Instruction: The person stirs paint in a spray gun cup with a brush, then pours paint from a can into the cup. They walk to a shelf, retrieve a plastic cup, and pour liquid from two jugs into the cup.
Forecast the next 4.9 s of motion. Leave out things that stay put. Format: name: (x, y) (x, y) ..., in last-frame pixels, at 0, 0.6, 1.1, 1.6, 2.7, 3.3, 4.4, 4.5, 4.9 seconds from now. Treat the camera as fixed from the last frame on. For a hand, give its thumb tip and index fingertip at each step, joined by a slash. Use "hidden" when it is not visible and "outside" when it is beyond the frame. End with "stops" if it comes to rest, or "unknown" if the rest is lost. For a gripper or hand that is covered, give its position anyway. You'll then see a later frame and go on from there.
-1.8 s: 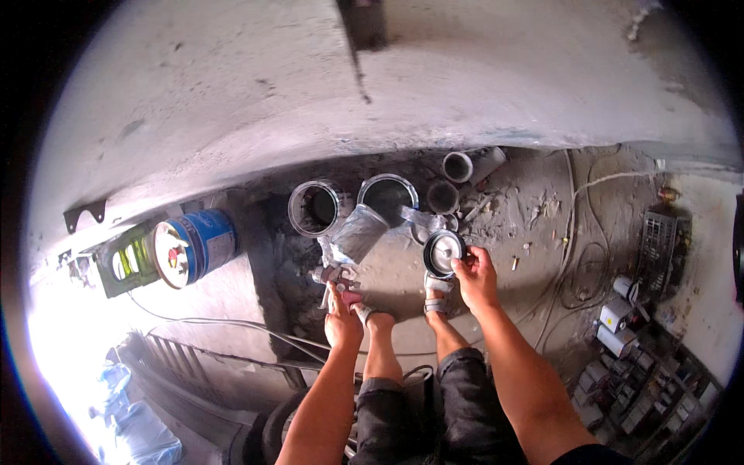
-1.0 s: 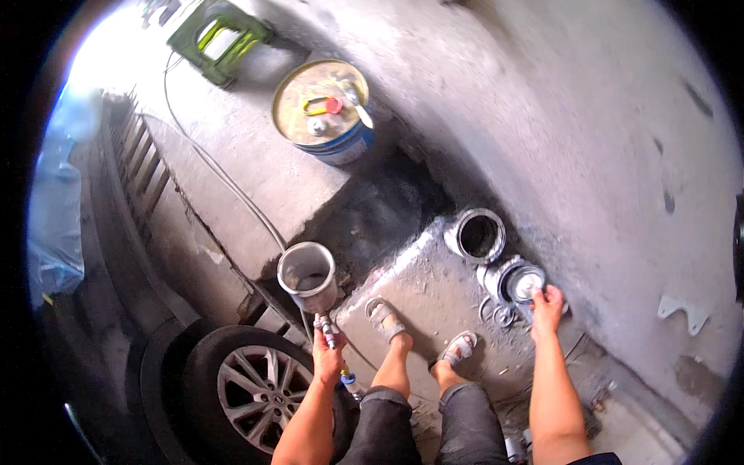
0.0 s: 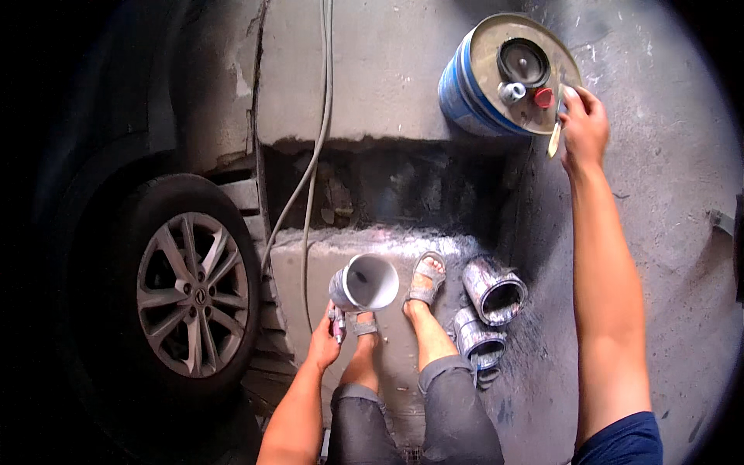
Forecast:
spray gun with metal cup: (351, 296) (361, 290) (354, 267) (354, 271) hidden hidden hidden hidden hidden
paintbrush with pale handle: (559, 119) (563, 141) (563, 141) (563, 141) hidden hidden hidden hidden hidden
left hand: (340, 328)/(335, 309) (344, 321)/(330, 293) (342, 293)/(325, 270) (334, 365)/(328, 346) (403, 441)/(402, 435) outside outside outside (284, 463)/(284, 461)
right hand: (569, 91)/(572, 91) (423, 404)/(423, 408) (389, 431)/(390, 426) (383, 437)/(380, 435) (310, 454)/(308, 443) (293, 449)/(295, 446) (230, 457)/(228, 453) (224, 454)/(223, 451) (209, 460)/(210, 459)

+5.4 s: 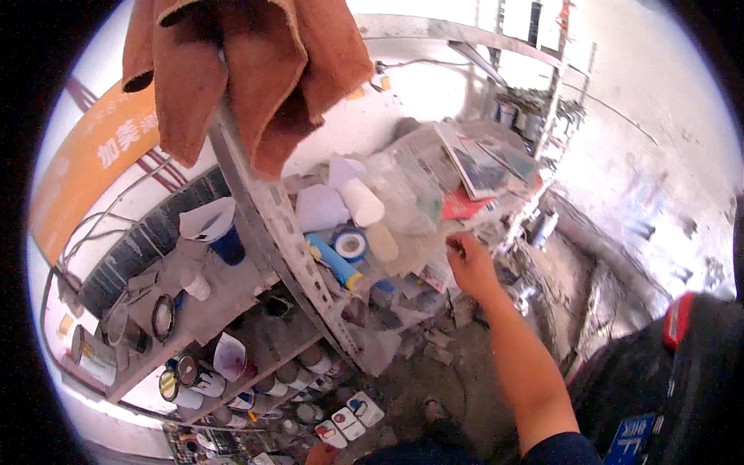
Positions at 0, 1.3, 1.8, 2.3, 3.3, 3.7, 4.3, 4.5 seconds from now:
clear plastic cup: hidden (402, 170) (398, 161) (388, 145) (397, 109) (373, 310) (341, 407) (336, 453)
clear plastic cup: hidden (403, 177) (399, 169) (388, 153) (394, 116) (376, 324) (348, 422) (341, 464)
clear plastic bag: (401, 186) (406, 181) (402, 173) (388, 161) (381, 165) (381, 165) hidden hidden
left hand: (337, 448)/(332, 448) (387, 445)/(383, 449) (393, 441)/(385, 444) (400, 439)/(394, 442) (393, 396)/(382, 395) (400, 339)/(342, 322) (368, 438)/(329, 425) outside/(330, 461)
right hand: (450, 253)/(450, 241) (402, 143)/(395, 142) (398, 134)/(390, 131) (395, 121)/(393, 120) (415, 102)/(411, 104) (403, 299)/(394, 296) (360, 385)/(353, 385) (353, 444)/(348, 441)

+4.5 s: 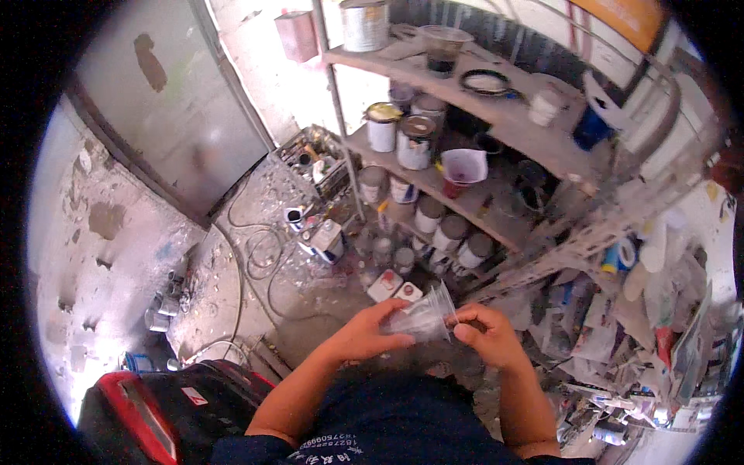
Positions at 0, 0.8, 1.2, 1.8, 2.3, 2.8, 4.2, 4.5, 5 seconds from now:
clear plastic cup: (428, 312) (285, 275) (291, 258) (265, 248) (302, 253) (335, 233) (349, 276) (371, 296) (382, 291)
clear plastic cup: (414, 321) (287, 290) (281, 269) (264, 264) (262, 265) (305, 250) (300, 263) (330, 282) (356, 290)
left hand: (408, 342)/(406, 306) (275, 297)/(287, 286) (268, 274)/(277, 271) (254, 268)/(270, 261) (262, 271)/(262, 260) (303, 256)/(305, 242) (302, 270)/(307, 253) (329, 286)/(337, 272) (354, 297)/(360, 284)
right hand: (456, 328)/(451, 321) (306, 282)/(310, 281) (307, 262)/(308, 264) (276, 261)/(281, 260) (312, 265)/(316, 266) (344, 243)/(349, 244) (354, 291)/(356, 292) (373, 311)/(375, 313) (385, 304)/(386, 305)

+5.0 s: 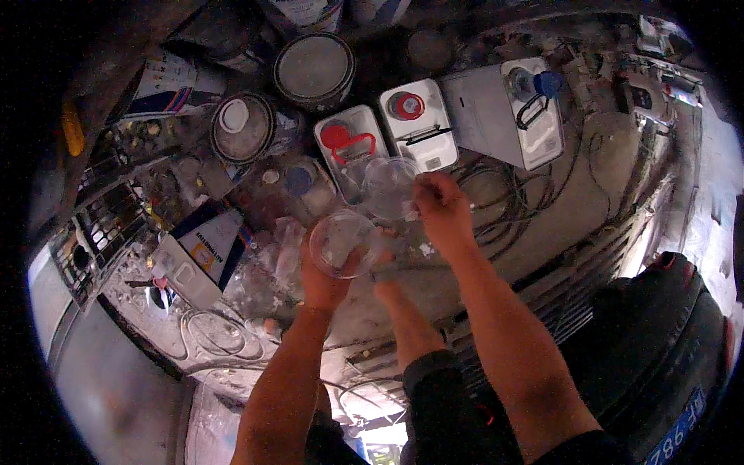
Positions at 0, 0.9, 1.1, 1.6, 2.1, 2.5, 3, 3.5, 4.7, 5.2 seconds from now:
clear plastic cup: (388, 188) (373, 192) stops
clear plastic cup: (344, 243) (264, 344) (250, 364) (237, 377) (234, 372) (222, 307) (241, 261) (244, 262) stops
small metal can with blue cap: (306, 186) (306, 186) (306, 186) (323, 175) (265, 212) (259, 212) stops
blue screw cap: (548, 84) (548, 84) (548, 84) (548, 84) (548, 84) (548, 84) (548, 84) (548, 84) (548, 84) (566, 88)
left hand: (359, 254)/(330, 223) (309, 331)/(277, 308) (300, 347)/(275, 327) (292, 362)/(259, 346) (290, 356)/(262, 338) (282, 287)/(242, 269) (285, 251)/(250, 236) (293, 273)/(259, 256) (354, 403)/(342, 388) (354, 398)/(342, 382)
right hand: (417, 189)/(417, 185) (349, 264)/(364, 235) (315, 222)/(339, 184) (321, 208)/(346, 184) (272, 242)/(286, 209) (315, 260)/(318, 226) (358, 284)/(361, 261) (377, 287)/(381, 263) (515, 174)/(553, 128) (530, 162)/(564, 112)

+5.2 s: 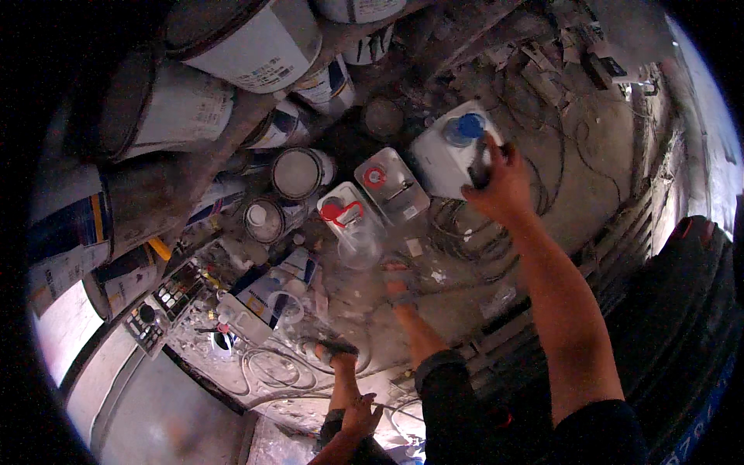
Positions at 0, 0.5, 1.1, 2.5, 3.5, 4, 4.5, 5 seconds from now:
clear plastic cup: (359, 246) (359, 246) (359, 246) (359, 246) (392, 255) (412, 267) (418, 275) (422, 278)
large white can with black handle: (457, 153) (509, 282) (460, 333) (460, 312) (454, 314) (471, 334) (473, 341) (476, 346)
blue screw cap: (470, 126) (493, 312) (440, 352) (284, 178) (292, 183) stops
left hand: (382, 407)/(372, 394) (474, 349)/(484, 323) (429, 380)/(442, 370) (288, 178)/(269, 176) (383, 275)/(380, 269) (404, 288)/(394, 274) (410, 294)/(403, 279) (416, 298)/(412, 293)
right hand: (471, 193)/(491, 137) (533, 330)/(516, 288) (489, 369)/(459, 344) (484, 352)/(473, 312) (454, 315)/(443, 281) (465, 325)/(466, 294) (466, 332)/(466, 302) (469, 337)/(470, 304)

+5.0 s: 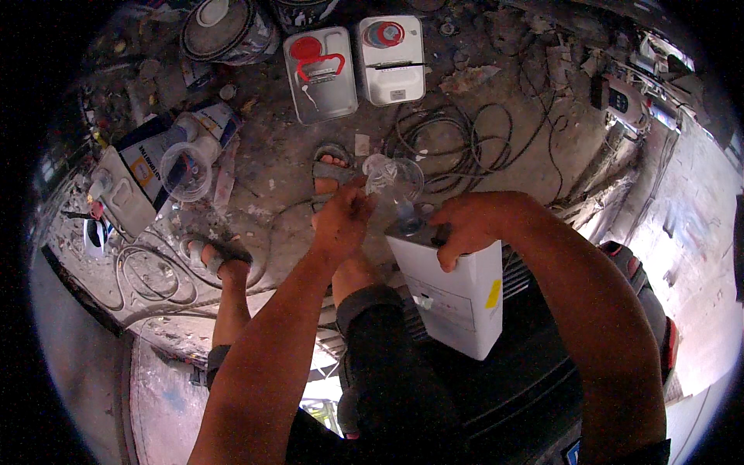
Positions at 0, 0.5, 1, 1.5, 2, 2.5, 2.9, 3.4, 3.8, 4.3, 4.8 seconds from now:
clear plastic cup: (393, 179) (391, 174) (387, 174) (381, 144) (347, 114) (325, 107) stops
clear plastic cup: (187, 171) (187, 171) (187, 171) (187, 171) (187, 171) (187, 171) (187, 171) (184, 167) (270, 180) (331, 212) (347, 227)
large white can with black handle: (450, 282) (444, 278) (438, 270) (408, 207) (407, 186) (410, 196) (405, 203) (395, 205) (392, 211) (409, 281) (429, 308)
left hand: (371, 203)/(365, 195) (367, 202)/(363, 182) (364, 198)/(360, 173) (354, 175)/(351, 164) (326, 146)/(323, 149) (305, 137)/(305, 136) (269, 186)/(270, 183) (199, 190)/(204, 190) (275, 216)/(271, 213) (335, 243)/(332, 242) (344, 252)/(341, 244)
right hand: (455, 269)/(444, 229) (454, 267)/(441, 222) (453, 267)/(439, 221) (437, 256)/(426, 197) (420, 244)/(430, 190) (421, 254)/(434, 201) (426, 258)/(434, 207) (417, 261)/(416, 203) (421, 272)/(403, 209) (436, 305)/(410, 239) (434, 318)/(419, 260)

